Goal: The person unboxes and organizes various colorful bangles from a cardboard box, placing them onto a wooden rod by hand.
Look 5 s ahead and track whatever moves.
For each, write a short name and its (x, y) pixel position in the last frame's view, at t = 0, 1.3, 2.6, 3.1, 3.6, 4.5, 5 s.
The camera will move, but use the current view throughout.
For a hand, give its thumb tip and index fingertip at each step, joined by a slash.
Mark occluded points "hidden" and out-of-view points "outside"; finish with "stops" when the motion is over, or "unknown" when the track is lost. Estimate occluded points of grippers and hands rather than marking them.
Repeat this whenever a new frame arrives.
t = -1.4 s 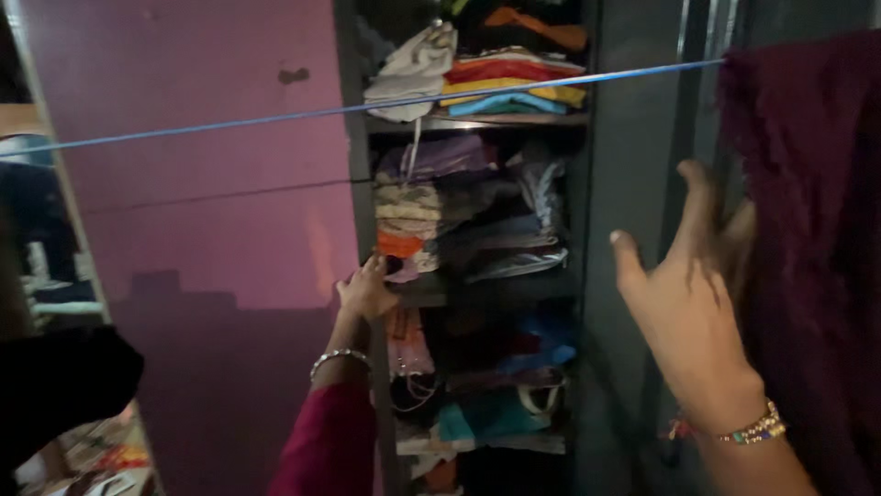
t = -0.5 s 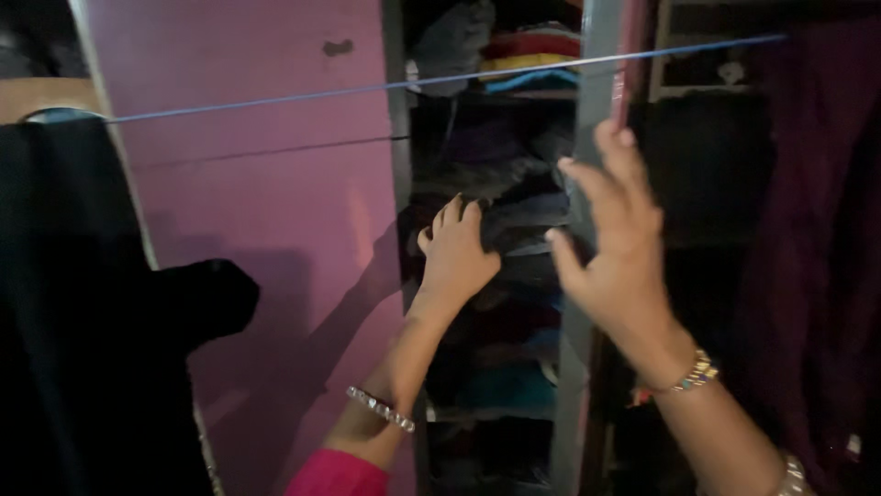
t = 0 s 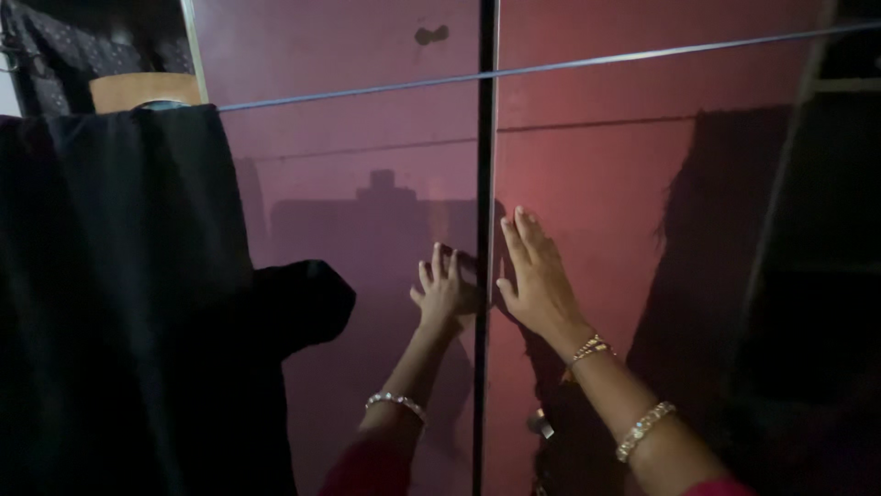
pink wardrobe door: (626, 248) (698, 310) hidden hidden hidden hidden hidden
black garment: (138, 303) (370, 200) (227, 177) hidden hidden hidden hidden
pink plaid cloth: hidden outside outside (209, 385) (289, 452) outside outside
large cardboard box: hidden hidden (422, 372) (422, 372) (422, 372) (389, 445) (381, 459)
white packaging card: hidden hidden (404, 353) (404, 353) (404, 353) (404, 353) (387, 421)
left hand: (482, 297)/(451, 247) outside/(421, 471) outside outside outside (281, 482)/(253, 451) outside/(263, 473)
right hand: (497, 280)/(508, 216) (445, 489)/(412, 424) outside (202, 447)/(219, 399) (367, 366)/(381, 357) outside (342, 428)/(347, 435)

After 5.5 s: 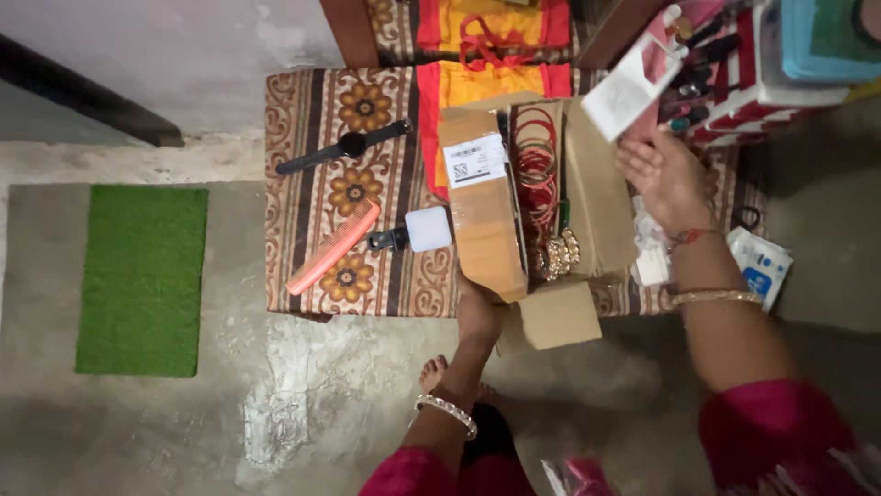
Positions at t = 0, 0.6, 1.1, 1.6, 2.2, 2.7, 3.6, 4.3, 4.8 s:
large cardboard box: (530, 207) (538, 200) (517, 204) (457, 267) (232, 339) outside outside outside outside
left hand: (510, 299)/(462, 265) (487, 295)/(463, 254) (451, 289)/(445, 266) (379, 364)/(391, 372) outside outside outside outside outside
right hand: (663, 132)/(642, 138) (620, 250)/(615, 243) (559, 286)/(568, 275) (498, 363)/(504, 347) (303, 404)/(303, 389) outside outside outside outside

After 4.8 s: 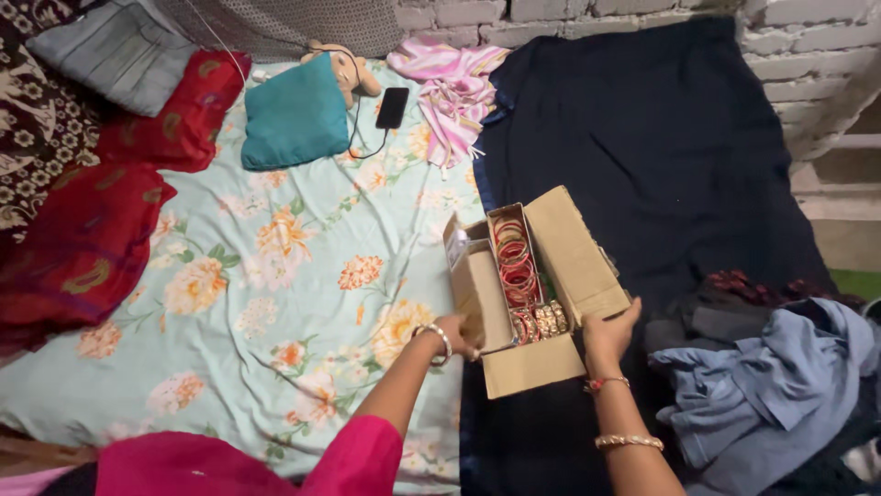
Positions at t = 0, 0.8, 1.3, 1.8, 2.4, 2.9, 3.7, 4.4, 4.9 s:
large cardboard box: (523, 289) (519, 285) (519, 285) (519, 285) (519, 285) (555, 239) (551, 233) (547, 247) (547, 247)
narrow cardboard lid: (487, 296) hidden hidden (477, 174) (463, 128) (480, 167) (480, 150) (477, 163) (443, 135)
narrow box of red bangles: (515, 259) (515, 259) (515, 259) (515, 259) (515, 259) (515, 259) (556, 188) (506, 165) (461, 175)
left hand: (476, 356)/(466, 324) (509, 249)/(525, 247) (543, 220)/(559, 218) (494, 201)/(510, 187) (480, 153)/(489, 150) (483, 183)/(458, 182) (490, 194)/(500, 179) (472, 186)/(485, 181) (445, 157)/(445, 144)
right hand: (586, 315)/(630, 295) (494, 276)/(501, 279) (476, 257)/(487, 260) (539, 211)/(541, 198) (503, 157)/(512, 134) (501, 224)/(509, 221) (529, 201)/(557, 178) (493, 176)/(504, 139) (455, 177)/(450, 165)

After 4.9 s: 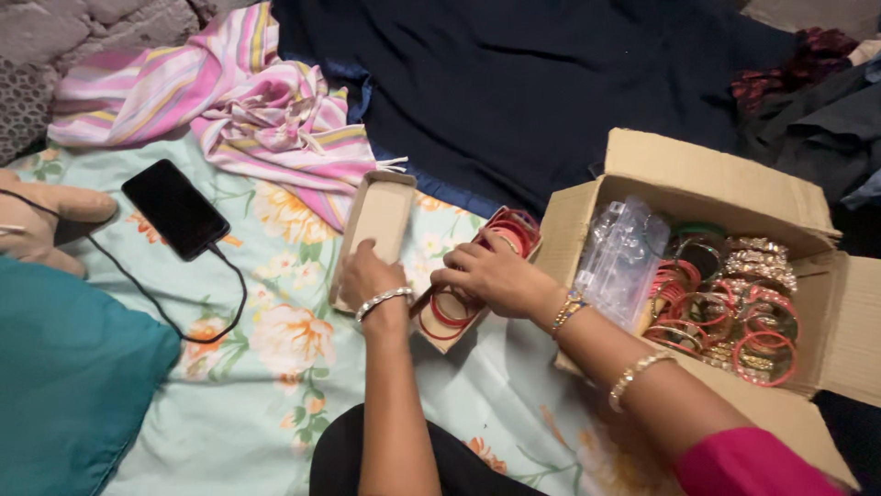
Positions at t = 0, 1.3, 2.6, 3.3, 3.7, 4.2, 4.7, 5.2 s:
large cardboard box: (709, 296) (709, 296) (706, 288) (707, 278) (713, 271) (677, 273) (690, 250) (723, 281)
clear plastic case: (619, 265) (619, 265) (622, 253) (637, 235) (683, 285) (801, 411) (715, 424) (652, 437)
left hand: (389, 263)/(367, 243) (439, 278)/(444, 262) (562, 249)/(564, 229) (560, 240)/(569, 225) (595, 247)/(593, 233) (611, 366)/(621, 319) (575, 270)/(624, 251) (616, 428)/(601, 339)
right hand: (466, 289)/(442, 278) (490, 270)/(496, 224) (620, 237)/(642, 233) (611, 257)/(680, 222) (698, 332)/(720, 258) (846, 468)/(815, 363) (760, 471)/(718, 378) (692, 435)/(656, 389)

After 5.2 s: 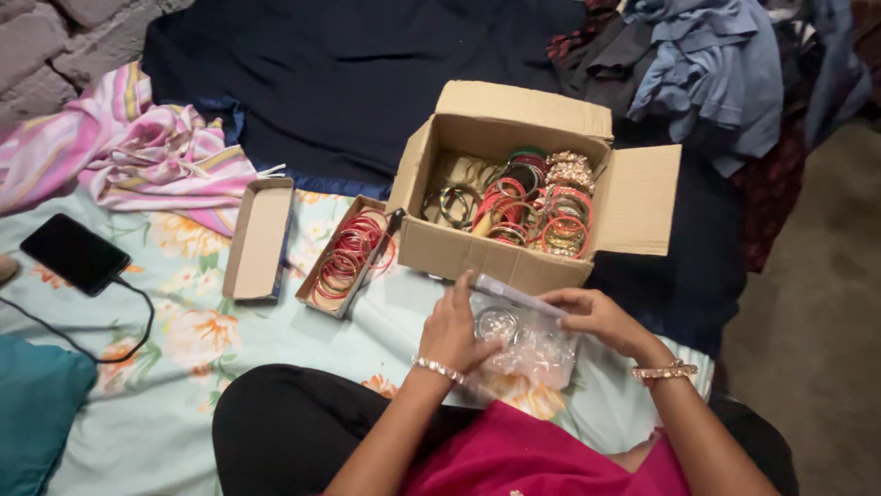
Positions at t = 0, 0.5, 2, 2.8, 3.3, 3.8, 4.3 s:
plastic pouch of green bangles: (497, 327) (506, 331) (515, 319) (487, 274) (496, 270) (499, 264) (502, 263)
green bangles: hidden hidden hidden hidden (566, 203) (561, 196) (513, 274)
left hand: (500, 343)/(469, 274) (497, 333)/(488, 329) (496, 295)/(511, 303) (462, 252)/(475, 257) (471, 250)/(480, 253) (476, 246)/(481, 255) (477, 246)/(481, 253)
right hand: (559, 330)/(535, 305) (580, 299)/(571, 296) (544, 319)/(550, 290) (599, 189)/(592, 180) (575, 210)/(571, 191) (588, 199)/(587, 184) (530, 300)/(522, 289)

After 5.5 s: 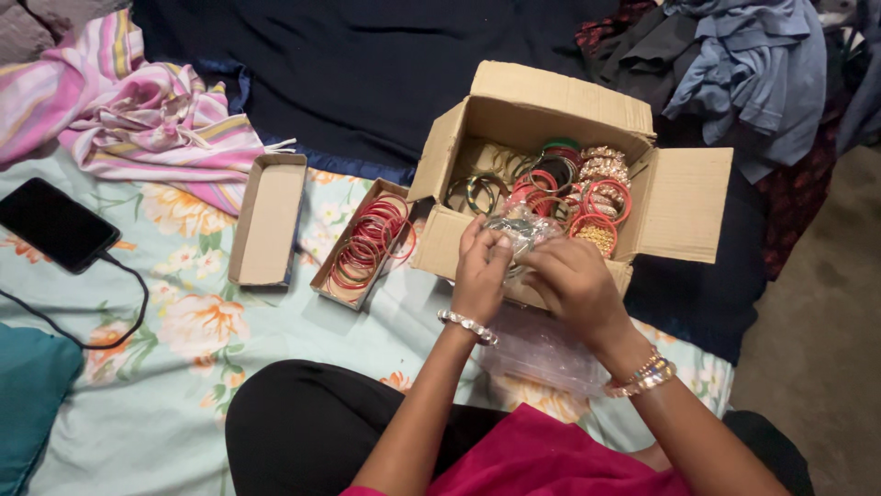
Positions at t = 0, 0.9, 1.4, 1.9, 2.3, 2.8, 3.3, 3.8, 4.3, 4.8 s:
plastic pouch of green bangles: (520, 240) (510, 247) (508, 260) (504, 267) (513, 271) (518, 269) (515, 272) (537, 289) (511, 302) (500, 351)
left hand: (505, 240)/(509, 243) (498, 243)/(481, 223) (507, 263)/(484, 224) (502, 272)/(493, 232) (485, 243)/(508, 240) (515, 266)/(503, 247) (507, 264)/(500, 246) (528, 278)/(522, 261) (506, 295)/(496, 276) (503, 344)/(509, 330)
right hand: (528, 277)/(529, 257) (549, 287)/(537, 255) (548, 275)/(575, 206) (525, 261)/(521, 251) (528, 261)/(535, 246) (529, 257)/(532, 241) (527, 258)/(526, 243) (542, 284)/(547, 263) (563, 343)/(563, 307) (582, 340)/(580, 321)

